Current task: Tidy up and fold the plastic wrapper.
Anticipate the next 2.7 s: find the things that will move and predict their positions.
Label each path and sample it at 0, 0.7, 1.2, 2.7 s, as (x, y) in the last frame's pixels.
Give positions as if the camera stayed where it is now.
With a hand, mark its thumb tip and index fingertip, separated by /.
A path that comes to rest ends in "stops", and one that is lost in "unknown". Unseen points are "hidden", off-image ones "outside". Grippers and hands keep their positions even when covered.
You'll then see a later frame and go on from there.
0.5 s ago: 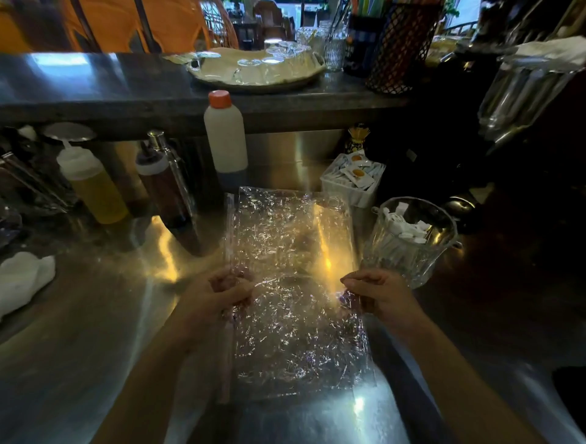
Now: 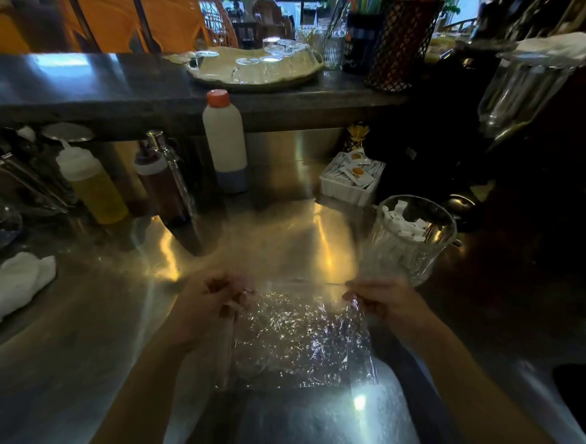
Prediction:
clear crinkled plastic wrapper: (298, 335) (310, 343) (295, 325) (291, 285)
left hand: (244, 287)/(250, 286) (286, 310)/(282, 279) (289, 316)/(289, 306) (272, 300)/(270, 293)
right hand: (354, 292)/(347, 285) (345, 292)/(320, 252) (330, 308)/(323, 250) (313, 271)/(312, 266)

